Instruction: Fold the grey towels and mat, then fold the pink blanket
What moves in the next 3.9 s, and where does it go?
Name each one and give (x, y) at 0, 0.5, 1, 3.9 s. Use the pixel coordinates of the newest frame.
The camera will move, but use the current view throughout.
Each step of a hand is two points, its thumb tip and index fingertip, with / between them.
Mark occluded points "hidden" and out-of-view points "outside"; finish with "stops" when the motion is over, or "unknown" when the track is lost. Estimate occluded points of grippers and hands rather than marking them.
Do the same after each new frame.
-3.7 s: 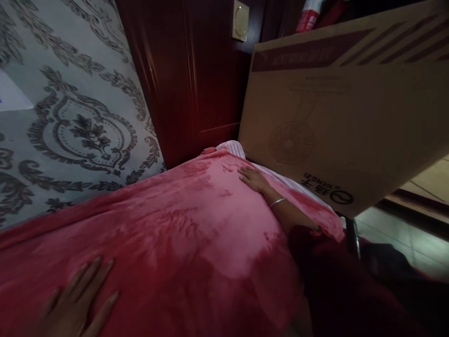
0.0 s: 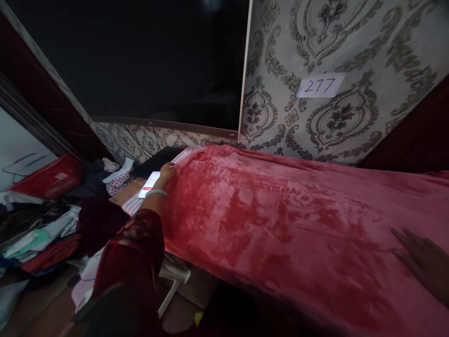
pink plush blanket: (309, 220) (308, 222) (308, 224) (291, 222)
left hand: (179, 169)/(176, 166) (179, 174)/(183, 172) (179, 171)/(181, 169) (243, 182)/(241, 179)

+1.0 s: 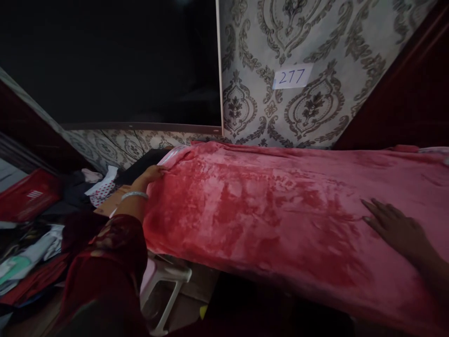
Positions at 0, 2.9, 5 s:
pink plush blanket: (295, 208) (281, 207) (264, 196)
left hand: (167, 173)/(168, 171) (231, 176)/(229, 174) unknown
right hand: (364, 219)/(358, 203) (245, 182)/(240, 176) (316, 183)/(311, 187)

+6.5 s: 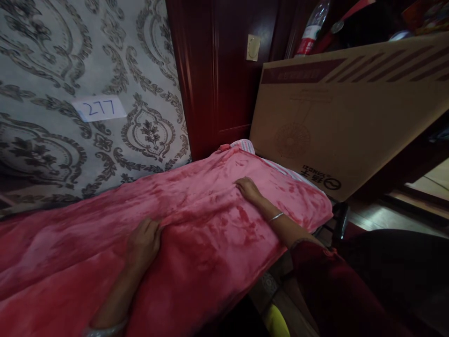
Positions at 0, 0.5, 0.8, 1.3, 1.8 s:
pink plush blanket: (154, 242) (157, 243) (155, 251) (169, 260) (178, 253)
left hand: (160, 226)/(163, 227) (162, 227)/(163, 228) (164, 226)/(166, 227) (168, 235)/(172, 237) (84, 294)/(90, 273)
right hand: (236, 184)/(233, 186) (240, 185)/(240, 185) (244, 191)/(245, 191) (220, 216)/(212, 203) (218, 218)/(215, 218)

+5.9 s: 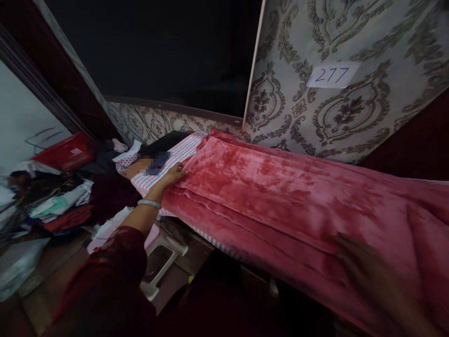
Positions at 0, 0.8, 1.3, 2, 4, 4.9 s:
pink plush blanket: (305, 208) (302, 208) (303, 213) (306, 215) (297, 204) (292, 203)
right hand: (342, 253)/(329, 240) (330, 249)/(313, 235) (319, 264)/(309, 246) (337, 272)/(316, 253) (267, 202)/(260, 201) (293, 168)/(296, 172)

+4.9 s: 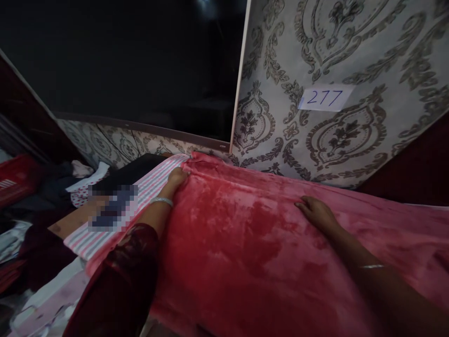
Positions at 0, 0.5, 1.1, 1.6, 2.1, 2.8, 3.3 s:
pink plush blanket: (302, 248) (305, 248) (307, 246) (325, 260) (342, 296) (333, 299) (330, 291)
right hand: (295, 201)/(298, 205) (294, 197)/(295, 203) (295, 225)/(293, 209) outside/(288, 296) outside/(313, 329) outside outside

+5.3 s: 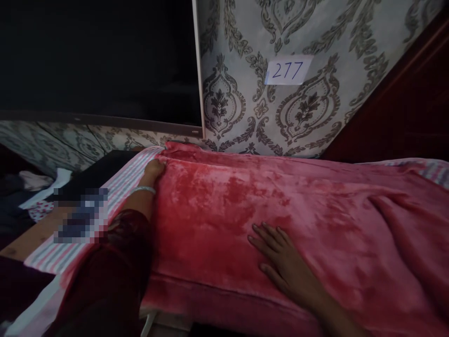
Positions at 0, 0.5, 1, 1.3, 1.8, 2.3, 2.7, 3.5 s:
pink plush blanket: (295, 225) (294, 232) (294, 235) (295, 236) (304, 247) (293, 237) stops
left hand: (165, 162)/(161, 164) (159, 171)/(153, 171) (147, 181)/(143, 185) (134, 205)/(132, 207) (130, 209)/(125, 210) (186, 210)/(182, 193) (187, 210)/(182, 193) (218, 203)/(213, 188)
right hand: (259, 263)/(247, 239) (258, 261)/(247, 238) (258, 258)/(247, 238) (258, 258)/(247, 238) (258, 257)/(248, 237) (256, 256)/(247, 236) (250, 237)/(243, 218) (246, 206)/(245, 193)

